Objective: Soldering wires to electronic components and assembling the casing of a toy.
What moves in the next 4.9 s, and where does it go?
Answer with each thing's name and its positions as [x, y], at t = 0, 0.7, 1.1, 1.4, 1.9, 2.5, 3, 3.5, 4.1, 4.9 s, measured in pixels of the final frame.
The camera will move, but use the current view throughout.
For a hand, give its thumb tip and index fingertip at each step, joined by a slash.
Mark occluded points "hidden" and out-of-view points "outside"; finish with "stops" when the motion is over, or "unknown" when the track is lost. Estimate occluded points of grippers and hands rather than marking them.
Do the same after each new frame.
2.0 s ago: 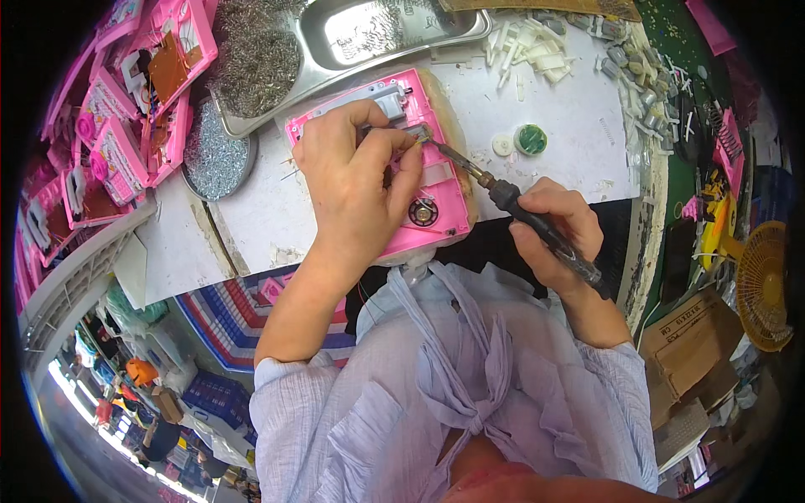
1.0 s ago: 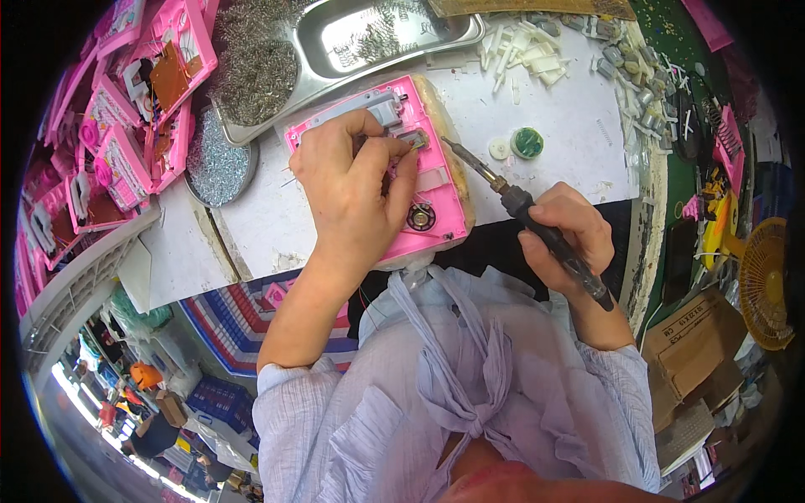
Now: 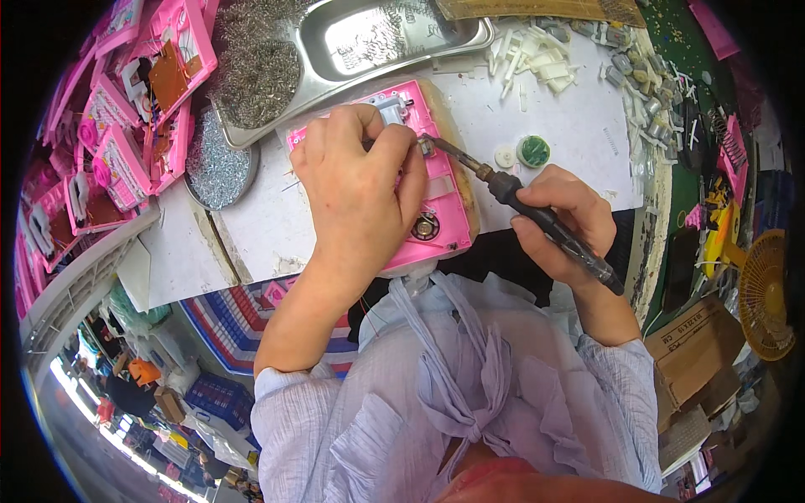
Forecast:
black soldering iron: [526, 205] [542, 181] [556, 183] [559, 188] [567, 187] [477, 140] [389, 115] [347, 127] [370, 119] [491, 149]
thin red wire: hidden hidden hidden hidden hidden hidden [361, 143] [354, 143] [345, 143] [368, 143]
left hand: [411, 154]/[406, 141] [412, 156]/[408, 149] [411, 156]/[409, 150] [412, 159]/[407, 152] [367, 171]/[324, 124] [353, 147]/[348, 141] [354, 152]/[350, 123] [348, 148]/[347, 120] [343, 147]/[341, 139] [364, 153]/[347, 158]
right hand: [509, 219]/[522, 191] [523, 198]/[520, 165] [546, 200]/[551, 164] [543, 207]/[551, 170] [556, 205]/[568, 171] [447, 177]/[441, 110] [372, 155]/[336, 93] [342, 147]/[289, 98] [362, 138]/[315, 93] [450, 169]/[460, 130]

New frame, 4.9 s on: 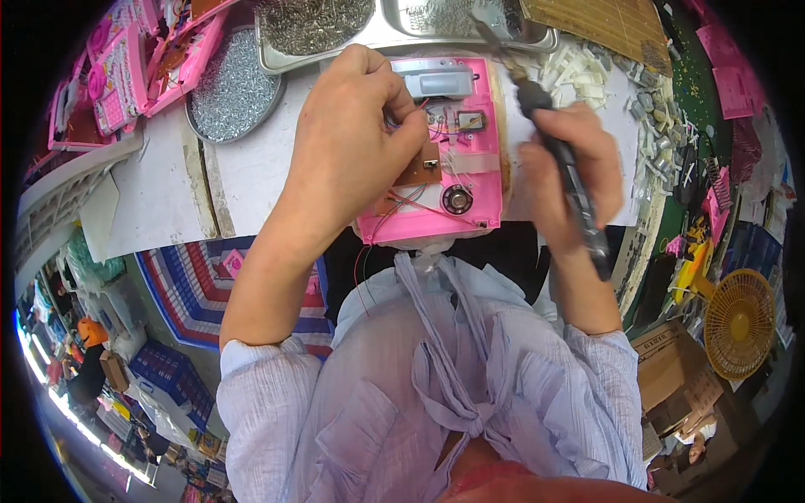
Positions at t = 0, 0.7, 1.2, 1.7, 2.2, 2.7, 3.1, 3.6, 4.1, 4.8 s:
black soldering iron: [555, 140] [529, 185] [532, 186] [539, 172] [536, 171] [536, 172] [538, 173] [547, 177] [601, 187] [508, 123]
left hand: [410, 113]/[391, 113] [405, 110]/[386, 108] [405, 110]/[387, 112] [402, 110]/[388, 109] [400, 109]/[387, 106] [402, 108]/[388, 108] [402, 108]/[388, 108] [409, 114]/[392, 113] [442, 175]/[459, 159] [447, 148]/[438, 144]
right hand: [505, 148]/[536, 114] [502, 187]/[521, 162] [514, 186]/[522, 172] [517, 173]/[523, 149] [516, 171]/[521, 145] [518, 174]/[525, 146] [516, 177]/[526, 148] [523, 181]/[535, 153] [588, 199]/[607, 167] [469, 143]/[483, 84]

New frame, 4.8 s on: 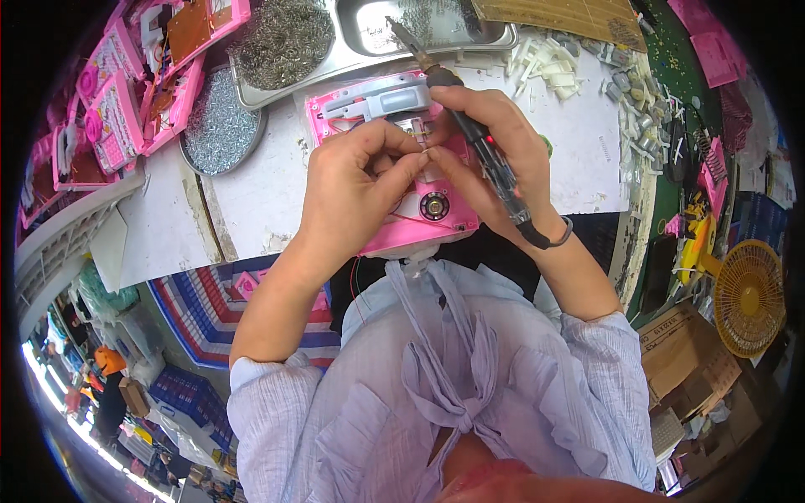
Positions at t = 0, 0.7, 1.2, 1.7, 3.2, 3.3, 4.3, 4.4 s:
black soldering iron: [470, 126] [583, 199] [540, 224] [535, 226] [542, 226] [543, 227] [716, 237] [728, 242]
left hand: [420, 157]/[412, 155] [414, 187]/[419, 173] [409, 197]/[414, 183] [414, 198]/[416, 185] [414, 199]/[425, 188] [415, 199]/[425, 188] [416, 216]/[419, 199] [416, 215]/[418, 198]
right hand: [438, 151]/[437, 93] [563, 205]/[573, 171] [525, 233]/[521, 208] [516, 233]/[514, 211] [520, 233]/[519, 209] [521, 233]/[521, 208] [688, 224]/[694, 210] [710, 231]/[714, 220]

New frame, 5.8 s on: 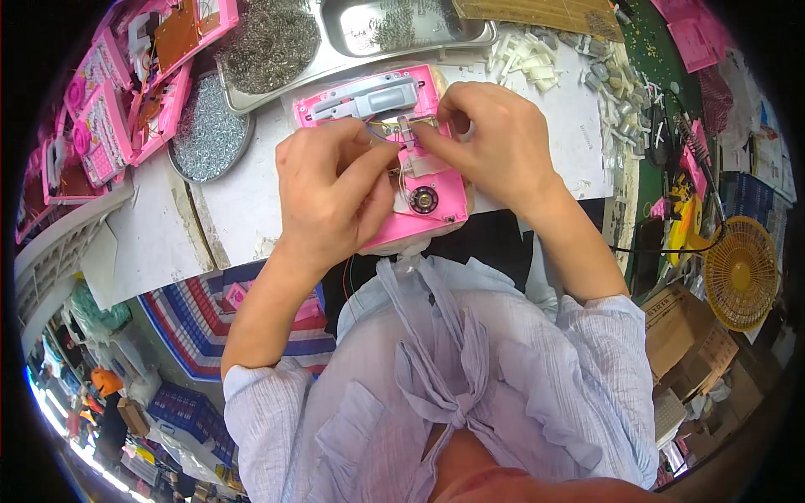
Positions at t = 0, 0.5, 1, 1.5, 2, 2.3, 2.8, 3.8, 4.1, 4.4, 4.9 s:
pink plastic back cover: hidden hidden hidden hidden hidden [669, 13] [686, 32] [573, 76] [557, 111] [526, 113] [389, 153]
thin yellow wire: [387, 126] [404, 124] hidden hidden hidden hidden hidden hidden hidden hidden hidden
left hand: [377, 178]/[393, 149] [393, 160]/[407, 134] [387, 142]/[402, 124] [385, 154]/[409, 123] [380, 174]/[407, 136] [390, 145]/[407, 124] [413, 99]/[410, 70] [442, 211]/[427, 131] [462, 201]/[444, 131] [444, 177]/[439, 126] [358, 174]/[308, 108]
right hand: [427, 127]/[454, 121] [436, 131]/[449, 122] [439, 165]/[450, 144] [419, 218]/[426, 200] [666, 36]/[670, 38] [654, 24]/[664, 29] unknown

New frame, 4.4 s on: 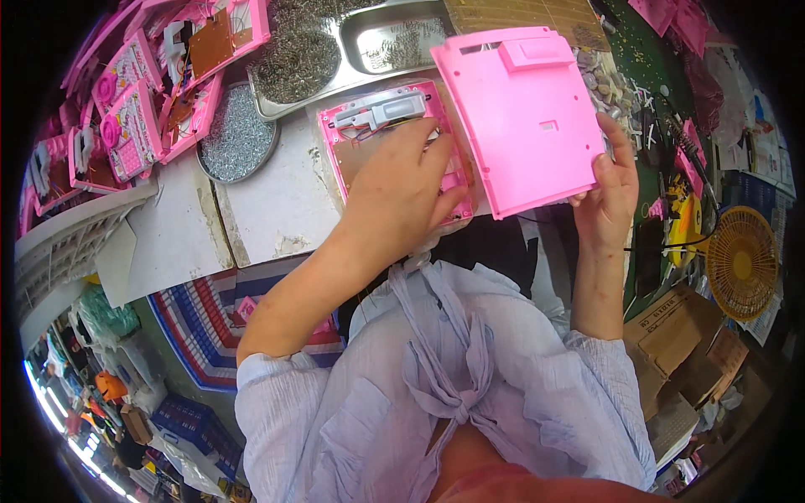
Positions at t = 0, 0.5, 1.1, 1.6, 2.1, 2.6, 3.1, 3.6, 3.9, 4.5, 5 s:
pink plastic back cover: [523, 122] [402, 158] [394, 162] [399, 164] [397, 160] [401, 154] [400, 155] [390, 158] stops
left hand: [451, 179]/[445, 133] [374, 177]/[331, 118] [352, 176]/[327, 142] [359, 213]/[341, 171] [373, 245]/[346, 175] [386, 248]/[343, 177] [387, 247]/[344, 176] [266, 184]/[257, 161] [245, 145]/[239, 145] [270, 153]/[267, 149] [324, 143]/[323, 146]
right hand: [601, 154]/[594, 114] [455, 196]/[470, 148] [452, 205]/[442, 143] [454, 203]/[432, 150] [380, 236]/[346, 208] [382, 240]/[368, 223] [383, 243]/[369, 231] [383, 241]/[327, 204] [318, 181]/[289, 157] [237, 115]/[246, 108] [430, 143]/[433, 132]

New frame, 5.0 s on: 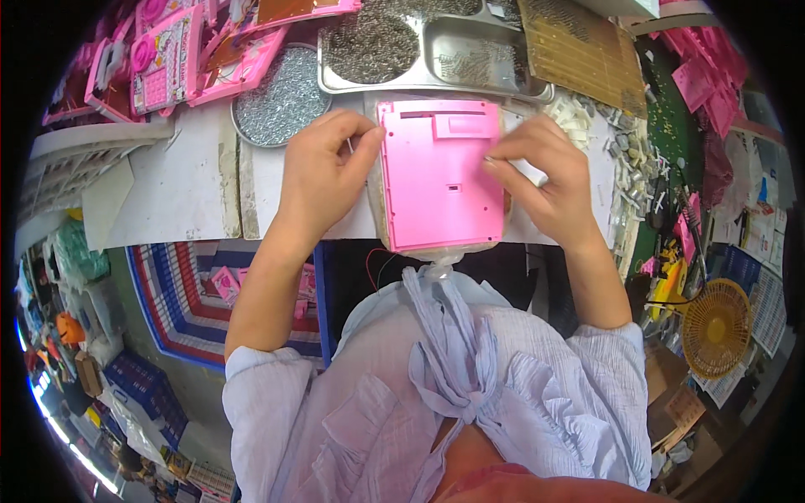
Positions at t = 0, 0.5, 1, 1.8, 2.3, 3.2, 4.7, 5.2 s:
left hand: [379, 135]/[375, 137] [388, 124]/[369, 121] [469, 208]/[458, 207] [470, 100]/[469, 91] [306, 123]/[307, 117] [267, 100]/[259, 101] [275, 96]/[267, 98] [278, 110]/[266, 121]
right hand: [488, 167]/[494, 158] [486, 184]/[498, 174] [483, 219]/[497, 207] [503, 168]/[507, 158] [488, 172]/[488, 158] [488, 148]/[495, 143] [483, 216]/[489, 204] [496, 205]/[503, 178]

